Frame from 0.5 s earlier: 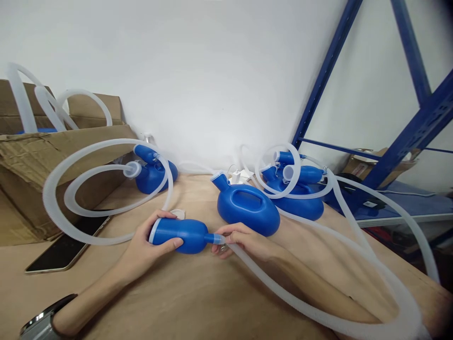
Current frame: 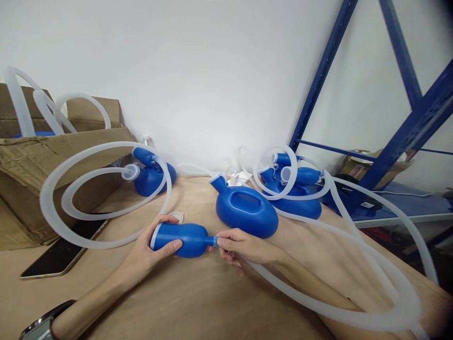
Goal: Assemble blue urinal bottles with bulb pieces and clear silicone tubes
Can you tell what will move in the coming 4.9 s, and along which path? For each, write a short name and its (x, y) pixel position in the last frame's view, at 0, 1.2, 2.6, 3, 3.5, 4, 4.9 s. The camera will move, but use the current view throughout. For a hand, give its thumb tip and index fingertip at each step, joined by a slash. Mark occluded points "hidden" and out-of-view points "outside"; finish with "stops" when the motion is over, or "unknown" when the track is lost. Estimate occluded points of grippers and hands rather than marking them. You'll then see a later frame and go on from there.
long clear silicone tube: (408, 307) (409, 318) (389, 299) (393, 302) (390, 300) (389, 300) (388, 296)
left hand: (181, 238)/(175, 224) (186, 247)/(171, 224) (183, 240)/(171, 224) (184, 244)/(173, 226) (183, 242)/(173, 225) (183, 240)/(172, 224) (183, 236)/(173, 223)
right hand: (214, 241)/(211, 254) (213, 230)/(221, 249) (217, 225)/(221, 233) (215, 223)/(213, 234) (220, 224)/(219, 233) (221, 233)/(217, 233) (219, 233)/(221, 227)

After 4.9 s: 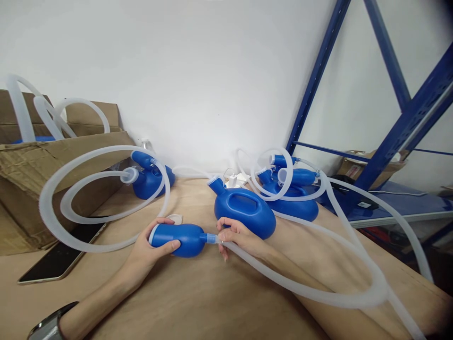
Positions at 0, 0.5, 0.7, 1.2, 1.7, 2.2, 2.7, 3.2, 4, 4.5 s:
long clear silicone tube: (379, 293) (377, 293) (376, 292) (378, 291) (376, 293) (378, 293) (390, 284) (379, 290) (377, 292) (383, 295)
left hand: (181, 238)/(172, 225) (179, 236)/(171, 225) (179, 236)/(171, 225) (179, 236)/(171, 225) (180, 238)/(172, 225) (179, 238)/(172, 225) (181, 248)/(173, 230) (181, 242)/(173, 227) (180, 241)/(172, 227) (182, 247)/(174, 229)
right hand: (216, 235)/(219, 229) (215, 227)/(217, 238) (213, 237)/(209, 251) (216, 229)/(211, 248) (216, 230)/(215, 239) (215, 234)/(209, 237) (214, 231)/(208, 233) (215, 234)/(220, 240) (222, 235)/(216, 237) (213, 238)/(209, 240)

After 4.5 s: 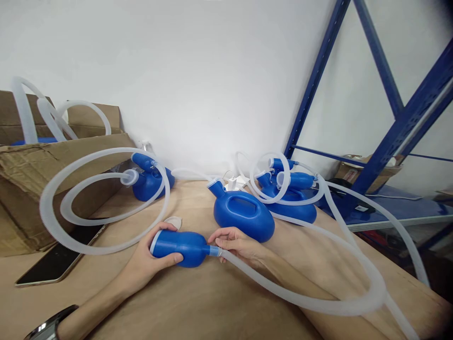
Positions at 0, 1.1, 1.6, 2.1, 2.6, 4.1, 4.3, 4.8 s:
long clear silicone tube: (377, 297) (386, 304) (393, 315) (385, 303) (390, 303) (384, 304) (386, 304) (388, 305)
right hand: (213, 241)/(208, 242) (208, 241)/(205, 241) (210, 238)/(205, 244) (217, 243)/(203, 249) (211, 236)/(203, 244) (214, 238)/(216, 252) (220, 240)/(217, 246) (223, 251)/(228, 262)

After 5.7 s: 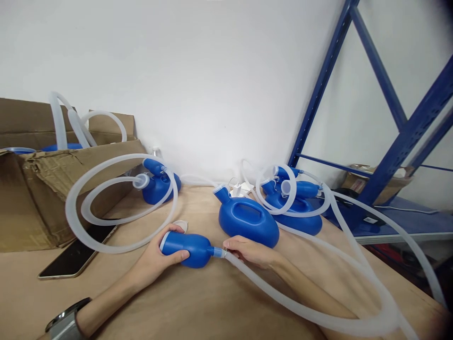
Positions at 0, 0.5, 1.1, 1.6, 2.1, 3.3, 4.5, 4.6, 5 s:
blue bulb piece with hook handle: (188, 248) (187, 249) (187, 251) (188, 254) (187, 253) (188, 252) (177, 236) (178, 236) (196, 246)
long clear silicone tube: (389, 319) (394, 322) (393, 324) (396, 326) (409, 305) (392, 323) (358, 239) (356, 229) (359, 212)
left hand: (188, 250)/(181, 234) (186, 250)/(180, 234) (187, 247)/(181, 234) (186, 251)/(181, 236) (184, 246)/(181, 235) (189, 247)/(183, 235) (173, 224)/(173, 223) (175, 224)/(174, 223) (179, 225)/(182, 231)
right hand: (221, 245)/(234, 253) (217, 241)/(225, 255) (214, 243)/(222, 259) (215, 245)/(225, 260) (213, 241)/(222, 255) (214, 236)/(217, 257) (213, 248)/(208, 249) (214, 248)/(211, 242) (245, 211)/(231, 223)

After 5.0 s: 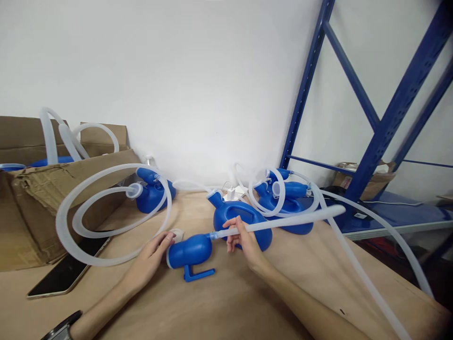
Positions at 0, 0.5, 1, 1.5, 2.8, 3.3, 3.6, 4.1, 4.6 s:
blue bulb piece with hook handle: (190, 252) (188, 245) (199, 250) (217, 233) hidden (222, 248) (221, 247) (223, 240) (218, 238)
long clear silicone tube: (338, 210) (335, 219) (376, 262) (389, 276) hidden (364, 234) (366, 234) (368, 232) (367, 230)
translucent white cap with strap: (177, 234) (169, 230) (179, 231) (192, 232) (192, 255) (199, 254) (199, 252) (201, 243) (197, 245)
left hand: (173, 233)/(177, 238) (168, 242)/(179, 231) (178, 244)/(183, 238) (194, 214)/(197, 207) (204, 270)/(204, 231) (205, 272)/(214, 251) (205, 276)/(205, 277) (201, 263)/(207, 262) (201, 260)/(206, 259)
right hand: (236, 214)/(224, 227) (225, 220)/(218, 228) (214, 236)/(207, 232) (233, 222)/(223, 220) unknown

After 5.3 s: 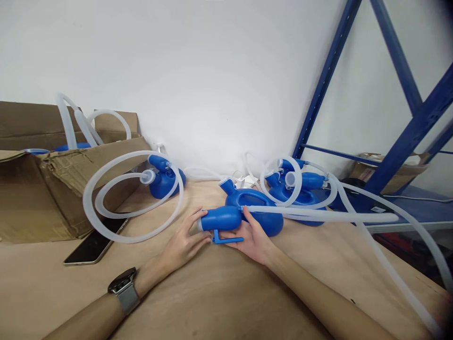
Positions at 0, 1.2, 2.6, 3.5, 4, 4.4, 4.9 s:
blue bulb piece with hook handle: (222, 220) (217, 216) (221, 219) (203, 210) (208, 210) (211, 210) (210, 216)
long clear silicone tube: (391, 218) (390, 220) (379, 209) (333, 185) (334, 186) (338, 186) (336, 189)
translucent white cap with strap: (199, 224) (195, 217) (199, 223) (184, 217) (192, 217) (191, 212) (191, 221)
left hand: (207, 237)/(211, 235) (204, 231)/(206, 231) (207, 232)/(206, 213) (195, 223)/(199, 223) (201, 226)/(204, 224) (200, 226)/(203, 226) (202, 228)/(202, 230)
right hand: (240, 205)/(218, 215) (236, 209)/(211, 230) (240, 209)/(217, 228) (205, 231)/(205, 231) (211, 229)/(213, 232) (211, 229)/(213, 233) (210, 232)/(214, 237)

